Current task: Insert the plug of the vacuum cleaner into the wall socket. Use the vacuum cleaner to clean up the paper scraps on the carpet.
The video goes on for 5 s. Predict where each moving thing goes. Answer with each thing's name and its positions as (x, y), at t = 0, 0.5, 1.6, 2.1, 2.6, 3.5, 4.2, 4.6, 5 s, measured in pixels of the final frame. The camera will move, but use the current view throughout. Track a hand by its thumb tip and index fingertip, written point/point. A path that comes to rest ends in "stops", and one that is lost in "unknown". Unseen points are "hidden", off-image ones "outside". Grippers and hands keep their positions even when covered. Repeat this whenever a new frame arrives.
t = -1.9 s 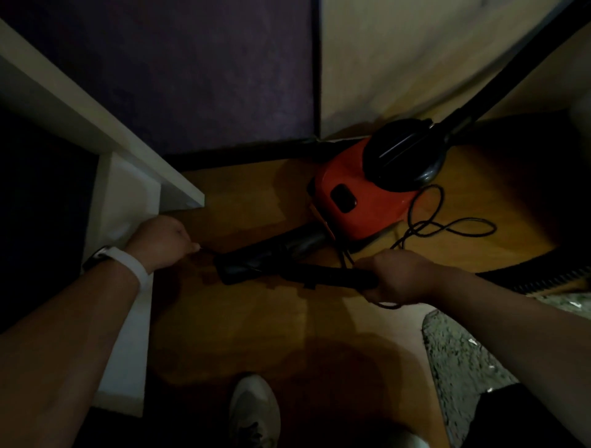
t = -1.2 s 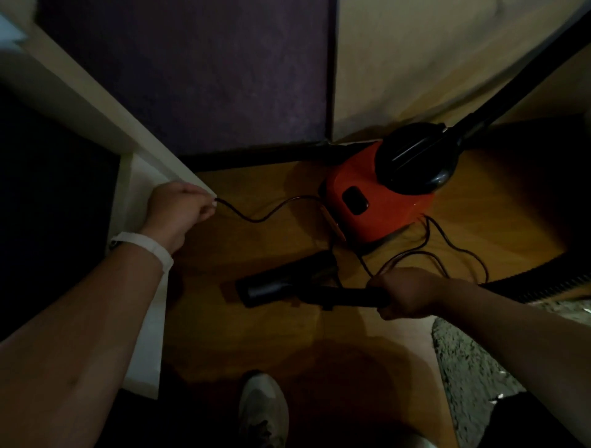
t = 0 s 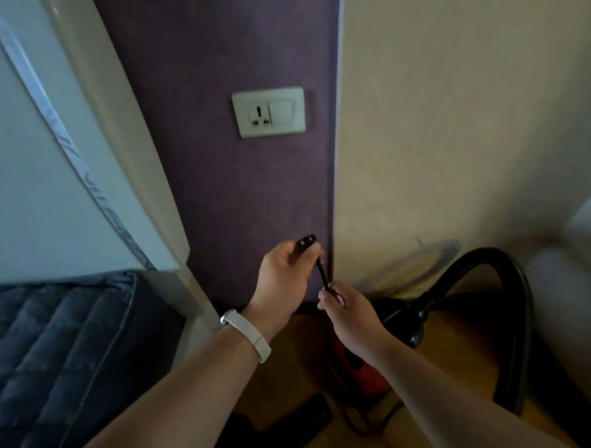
black power plug with cord: (306, 244) (249, 153) (262, 134) (259, 130) (257, 127) (258, 124) (259, 127) hidden hidden
black vacuum hose with floor nozzle: (513, 342) (513, 342) (513, 342) (513, 342) (513, 342) (513, 342) (513, 342) (479, 424) (523, 437)
left hand: (314, 244)/(317, 254) (260, 149)/(264, 160) (266, 129)/(274, 141) (262, 125)/(270, 135) (261, 118)/(271, 133) (263, 118)/(272, 135) (351, 331)/(349, 334) (422, 391)/(419, 396) outside
right hand: (322, 288)/(322, 306) (331, 271)/(340, 286) (326, 141)/(326, 105) (315, 115)/(307, 52) (311, 101)/(306, 52) (315, 108)/(307, 54) (428, 317)/(435, 297) (472, 377)/(493, 374) (509, 366)/(513, 378)

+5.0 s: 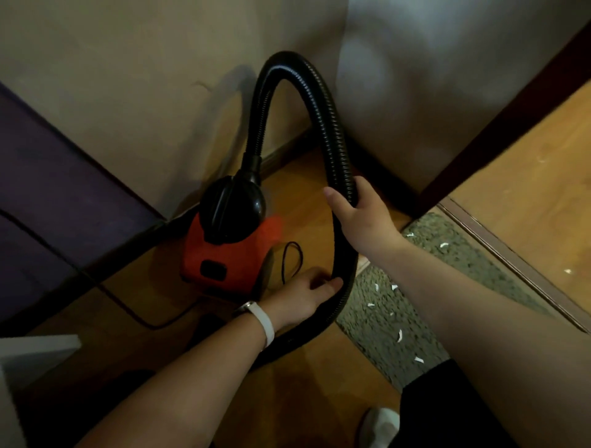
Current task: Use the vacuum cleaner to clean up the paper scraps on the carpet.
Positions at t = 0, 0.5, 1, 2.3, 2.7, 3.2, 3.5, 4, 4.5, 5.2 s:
red canister vacuum cleaner: (231, 242) (231, 242) (231, 242) (231, 242) (231, 242) (231, 242) (231, 242) (255, 240) (251, 250) (251, 250)
black vacuum hose with floor nozzle: (344, 254) (374, 285) (449, 269) outside outside outside outside outside outside (571, 347)
left hand: (341, 276)/(338, 282) (380, 240)/(386, 242) (434, 130)/(440, 143) (524, 410)/(507, 383) (550, 416)/(557, 400) (525, 437)/(537, 417) (437, 346)/(440, 328) outside/(455, 424) (505, 325)/(501, 294) (484, 249)/(450, 242)
right hand: (326, 186)/(335, 196) (364, 195)/(371, 193) (412, 281)/(424, 272) (580, 413)/outside outside (584, 375)/(583, 371) outside outside outside (547, 352)/(567, 354)

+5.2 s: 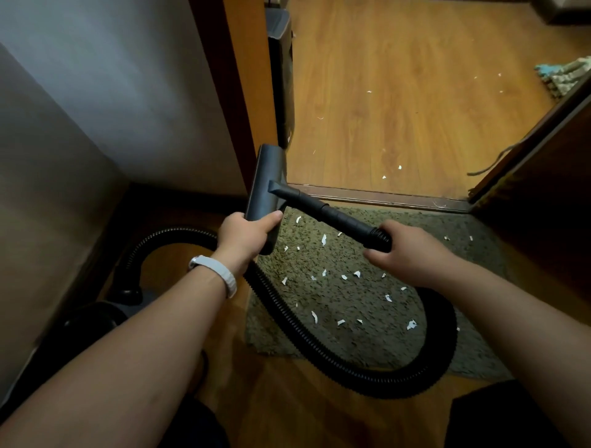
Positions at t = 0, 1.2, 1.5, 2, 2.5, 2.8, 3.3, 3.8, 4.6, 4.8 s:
black vacuum hose with floor nozzle: (369, 236) (295, 231) (268, 233) (269, 245) (298, 238) (340, 223) (384, 242) (393, 243) (444, 310) (439, 317)
left hand: (281, 211)/(264, 222) (129, 264)/(118, 251) (32, 390)/(33, 362) outside/(37, 358) (59, 445)/(27, 357) (107, 296)/(110, 279) (280, 257)/(270, 241) (272, 294)/(269, 283) (331, 332)/(291, 308) (337, 360)/(284, 333)
right hand: (365, 251)/(378, 241) (295, 255)/(305, 239) (274, 261)/(280, 239) (275, 270)/(281, 253) (300, 264)/(304, 249) (335, 244)/(343, 229) (383, 259)/(394, 254) (394, 257)/(403, 252) (423, 324)/(433, 312) (426, 326)/(441, 322)

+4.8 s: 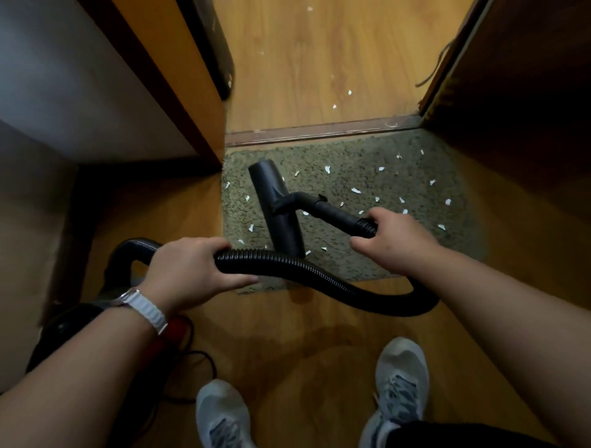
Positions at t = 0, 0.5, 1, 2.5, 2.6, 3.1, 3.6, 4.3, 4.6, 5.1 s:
black vacuum hose with floor nozzle: (356, 226) (307, 234) (281, 216) (296, 226) (299, 218) (297, 232) (306, 232) (312, 230) (316, 224) (322, 225)
left hand: (263, 277)/(224, 267) (199, 317)/(154, 312) (224, 269)/(189, 270) (238, 280)/(208, 275) (238, 278)/(210, 274) (238, 279)/(210, 276) (238, 278)/(213, 275) (241, 275)/(217, 271) stops
right hand: (352, 237)/(367, 231) (313, 241)/(330, 238) (287, 225)/(298, 223) (298, 233)/(307, 227) (302, 225)/(309, 220) (299, 240)/(309, 234) (310, 241)/(318, 230) (315, 239)/(321, 229) (319, 233)/(323, 222) (323, 234)/(329, 224)

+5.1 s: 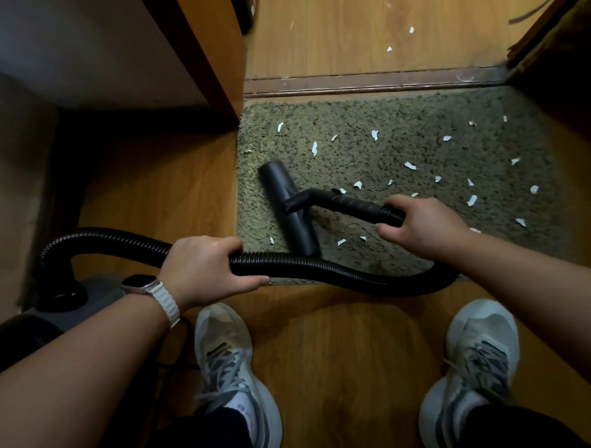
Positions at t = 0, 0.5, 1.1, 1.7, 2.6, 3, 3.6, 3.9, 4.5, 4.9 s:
black vacuum hose with floor nozzle: (380, 214) (366, 228) (371, 204) (366, 197) (384, 214) (389, 227) (350, 234) (382, 214) (367, 223) (355, 228)
left hand: (270, 275)/(234, 262) (269, 278)/(235, 265) (268, 273)/(234, 259) (263, 271)/(228, 260) (265, 286)/(235, 271) (267, 288)/(236, 272) (265, 293)/(232, 278) stops
right hand: (376, 224)/(384, 211) (361, 238)/(368, 223) (365, 212)/(375, 204) (362, 205)/(370, 197) (381, 226)/(384, 211) (387, 238)/(391, 226) (345, 243)/(357, 233) (379, 224)/(385, 214) (364, 234)/(371, 221) (352, 238)/(356, 224)

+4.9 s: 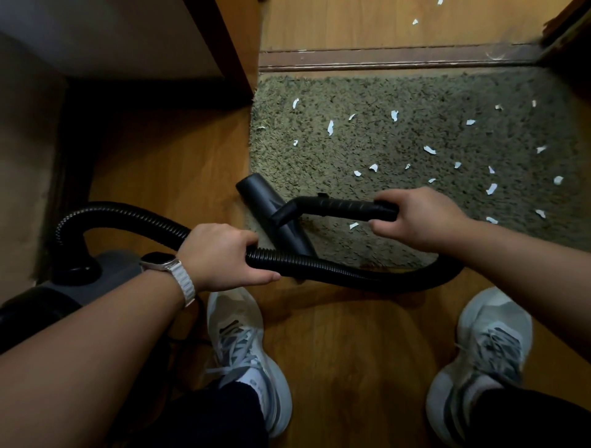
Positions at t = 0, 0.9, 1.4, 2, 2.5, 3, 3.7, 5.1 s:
black vacuum hose with floor nozzle: (374, 211) (403, 170) (333, 108) (350, 156) (351, 115) (400, 132) (394, 130) (398, 114)
left hand: (280, 270)/(245, 256) (280, 235)/(244, 229) (229, 188)/(202, 191) (242, 216)/(216, 214) (253, 206)/(223, 207) (279, 210)/(245, 212) stops
right hand: (369, 221)/(374, 207) (398, 179)/(405, 175) (331, 114)/(347, 120) (349, 164)/(361, 167) (350, 122)/(361, 127) (398, 146)/(411, 133) (391, 148)/(399, 127) (398, 129)/(408, 115)

